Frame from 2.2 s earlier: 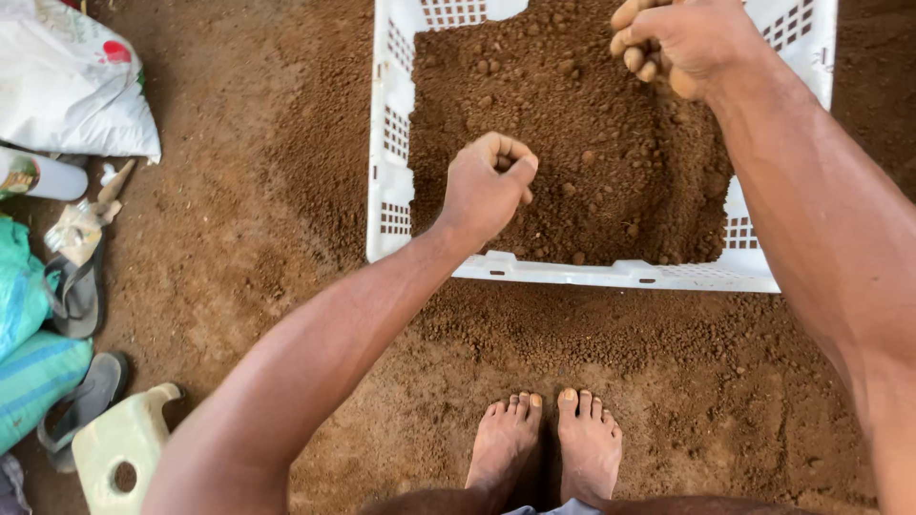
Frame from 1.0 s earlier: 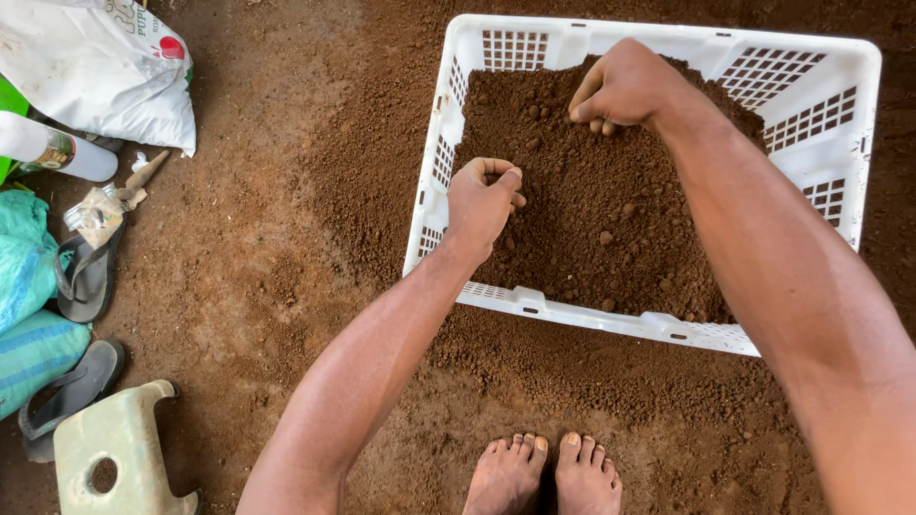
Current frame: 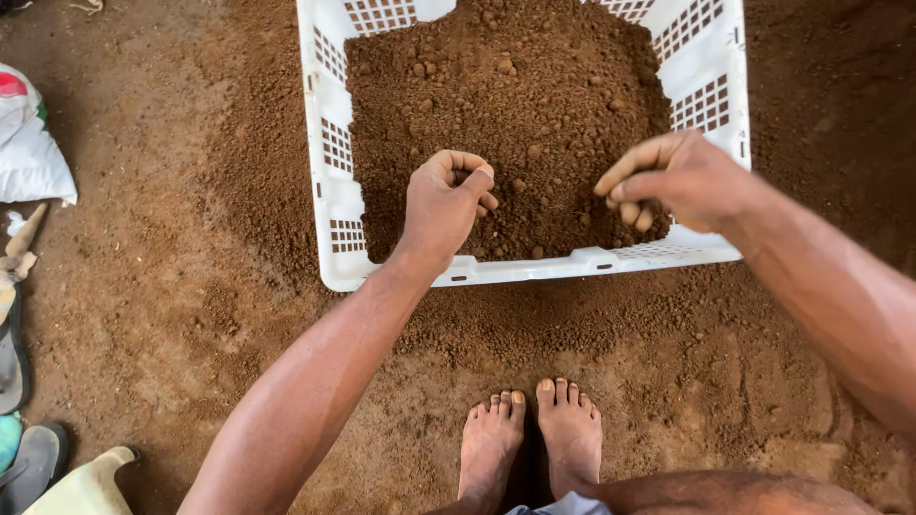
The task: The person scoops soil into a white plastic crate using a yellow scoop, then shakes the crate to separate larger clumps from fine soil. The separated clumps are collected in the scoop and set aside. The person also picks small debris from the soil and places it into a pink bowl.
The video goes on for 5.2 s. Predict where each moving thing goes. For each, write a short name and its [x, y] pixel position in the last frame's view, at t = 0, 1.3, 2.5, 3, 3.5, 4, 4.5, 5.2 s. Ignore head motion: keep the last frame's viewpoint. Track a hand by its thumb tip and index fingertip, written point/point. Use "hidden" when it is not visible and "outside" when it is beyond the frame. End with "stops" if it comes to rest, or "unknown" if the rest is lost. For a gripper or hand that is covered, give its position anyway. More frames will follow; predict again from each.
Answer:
white plastic crate: [522, 114] [522, 114] [522, 114] [522, 114] [522, 114] [522, 114] [528, 135] [527, 133]
left hand: [488, 172]/[486, 171] [463, 170]/[461, 166] [406, 170]/[405, 169] [527, 119]/[526, 120] [851, 296]/[840, 281] [822, 273]/[792, 254] [322, 68]/[303, 73] [311, 111]/[328, 136]
right hand: [618, 188]/[602, 184] [583, 195]/[580, 197] [470, 223]/[473, 218] [751, 146]/[747, 150] outside [914, 247]/[909, 251] [695, 86]/[698, 111] [694, 91]/[679, 108]

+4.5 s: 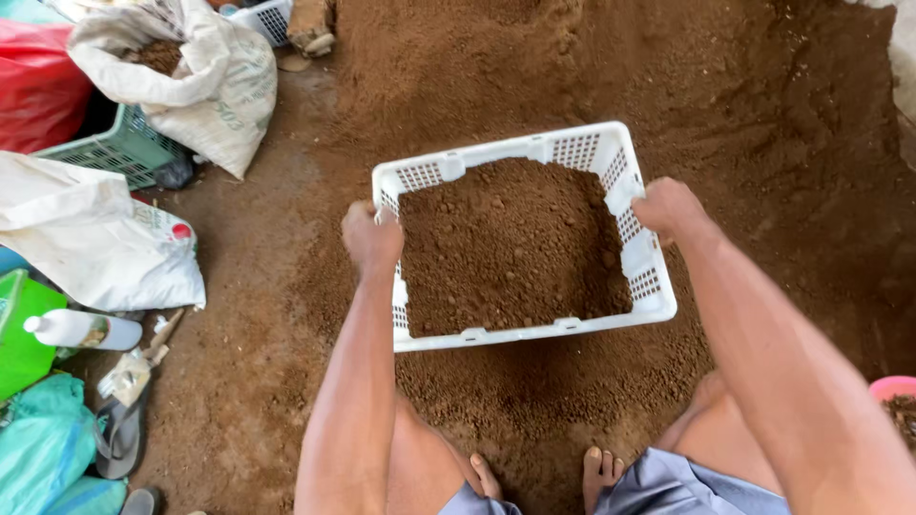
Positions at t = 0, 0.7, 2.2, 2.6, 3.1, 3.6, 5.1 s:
white plastic crate: [518, 240] [520, 240] [565, 225] [566, 189] [618, 177] [546, 181] [646, 193]
left hand: [387, 209]/[376, 212] [377, 234]/[387, 250] [384, 206]/[401, 221] [375, 186]/[395, 191] [355, 170]/[367, 172] [362, 157]/[385, 162] [404, 211]/[419, 219]
right hand: [633, 203]/[643, 218] [633, 206]/[629, 217] [712, 182]/[706, 173] [755, 160]/[751, 155] [758, 145]/[751, 135] [813, 158]/[814, 149] [734, 196]/[722, 200]

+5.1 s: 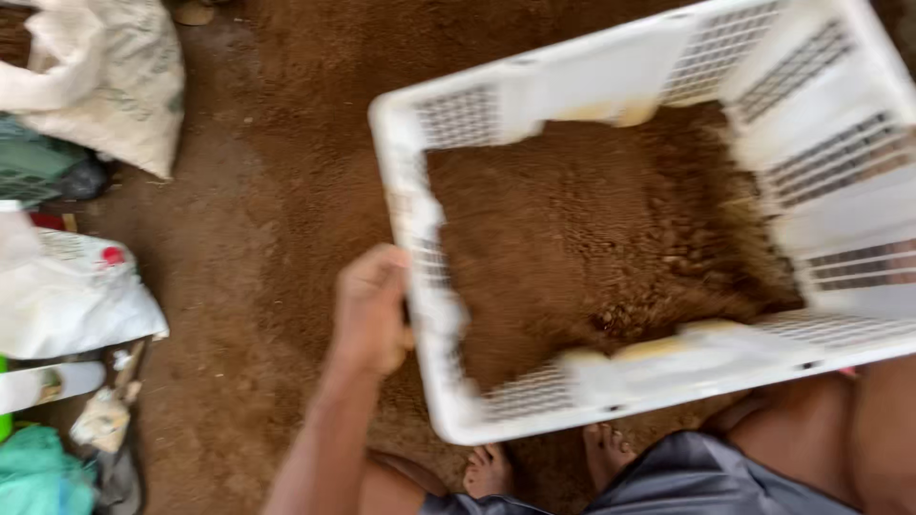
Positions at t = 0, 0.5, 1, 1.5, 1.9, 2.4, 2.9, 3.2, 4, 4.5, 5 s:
white plastic crate: [637, 222] [557, 247] [610, 240] [583, 258] [529, 247] [647, 138] [555, 145] [584, 166] [522, 228] [679, 154] [599, 136]
left hand: [360, 264]/[380, 271] [339, 249]/[360, 251] [357, 223]/[386, 229] [369, 242]/[385, 248] [385, 228]/[390, 226] [409, 207]/[408, 199] [359, 198]/[367, 200] [374, 213]/[380, 218] [372, 208]/[383, 209] [425, 199]/[425, 191] [396, 193]/[385, 178]
right hand: [728, 207]/[712, 203] [778, 180]/[769, 178] [799, 180]/[775, 185] [784, 173]/[770, 171] [758, 186]/[746, 178] [792, 178]/[801, 158] [790, 187]/[797, 157] [791, 164]/[791, 153] [787, 174]/[795, 122] [815, 181]/[821, 146] [824, 178]/[823, 158]

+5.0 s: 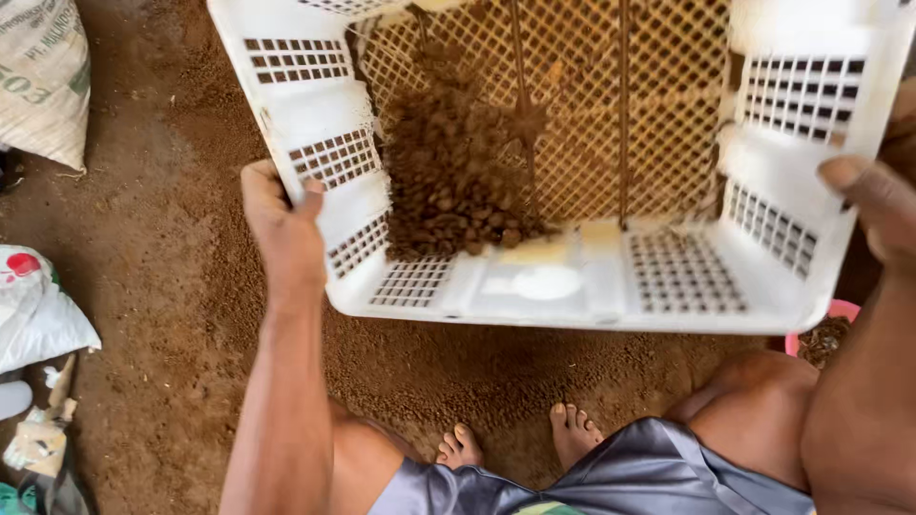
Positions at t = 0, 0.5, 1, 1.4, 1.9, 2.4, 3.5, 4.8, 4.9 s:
white plastic crate: [565, 122] [595, 109] [574, 118] [549, 60] [646, 100] [600, 59] [388, 6] outside [515, 0]
yellow plastic scoop: hidden hidden hidden outside outside [839, 461] [752, 421] [609, 329] [608, 330]
left hand: [343, 193]/[329, 176] [402, 231]/[387, 191] [401, 223]/[401, 205] [520, 191]/[512, 163] [650, 202]/[662, 174] [604, 192]/[610, 177] [457, 166]/[433, 134] [469, 174]/[471, 163] [469, 172]/[472, 163]
right hand: [798, 161]/[798, 138] [778, 192]/[772, 183] [828, 241]/[812, 244] outside [731, 481]/[711, 493] [762, 454]/[756, 475] [717, 399]/[767, 376] [613, 204]/[595, 189] [617, 203]/[599, 187]

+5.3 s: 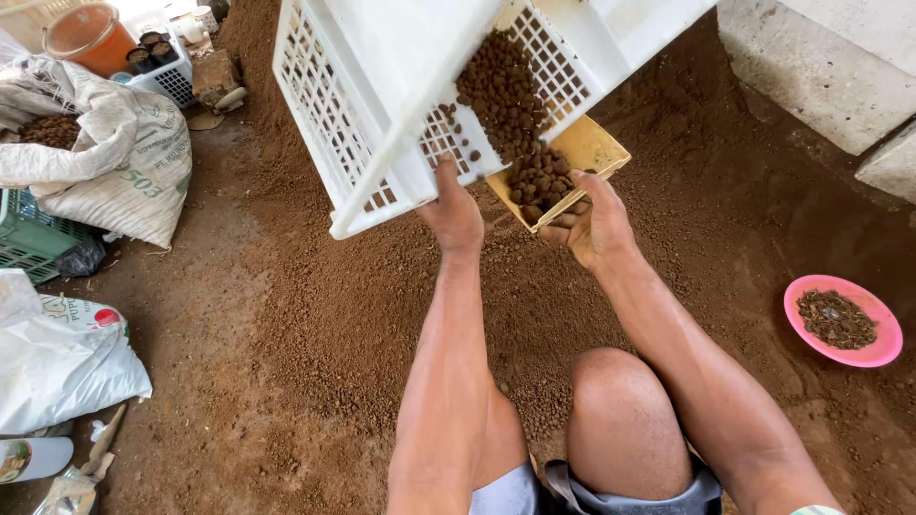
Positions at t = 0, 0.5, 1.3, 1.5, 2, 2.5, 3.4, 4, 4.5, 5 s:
white plastic crate: [458, 72] [587, 74] [445, 62] [360, 89] [124, 334] [181, 502] outside stops
yellow plastic scoop: [561, 172] [539, 225] [531, 201] [531, 207] [517, 213] [383, 259] [217, 252] [97, 113] [54, 148] [102, 177]
left hand: [446, 154]/[446, 145] [472, 167]/[463, 162] [417, 150]/[409, 138] [366, 166]/[342, 161] [181, 472]/[172, 472] outside [283, 316]/[249, 330] [283, 302]/[226, 318] [283, 304]/[235, 324] [291, 303]/[231, 320]
right hand: [574, 177]/[562, 178] [568, 188]/[553, 193] [568, 215]/[549, 203] [568, 216]/[552, 200] [563, 219]/[542, 188] [443, 251]/[420, 214] [291, 232]/[289, 221] [68, 84]/[90, 80] [30, 148]/[50, 123] [127, 191]/[134, 142]

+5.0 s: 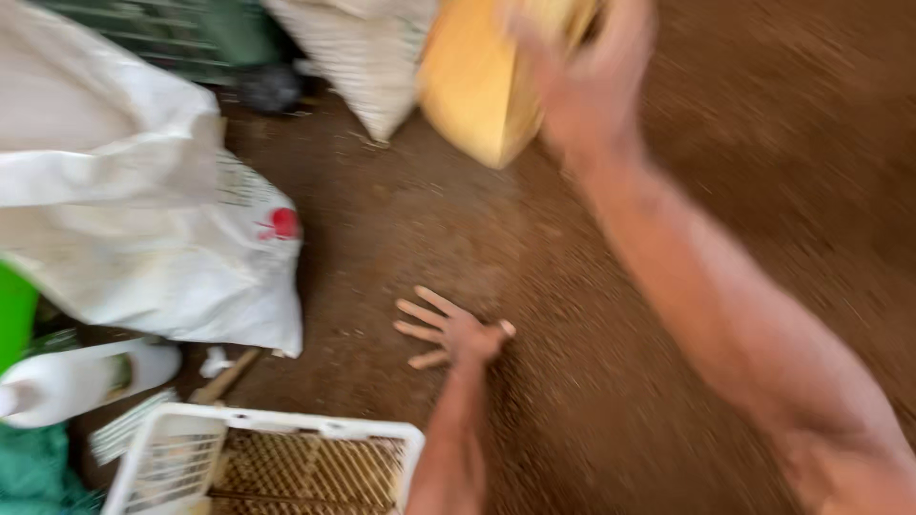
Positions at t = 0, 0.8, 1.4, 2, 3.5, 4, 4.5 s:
yellow plastic scoop: [487, 79] outside outside outside hidden hidden hidden
left hand: [508, 324]/[419, 294] [599, 370]/[604, 354] outside outside outside outside outside
right hand: [513, 136]/[583, 35] outside outside outside outside outside outside

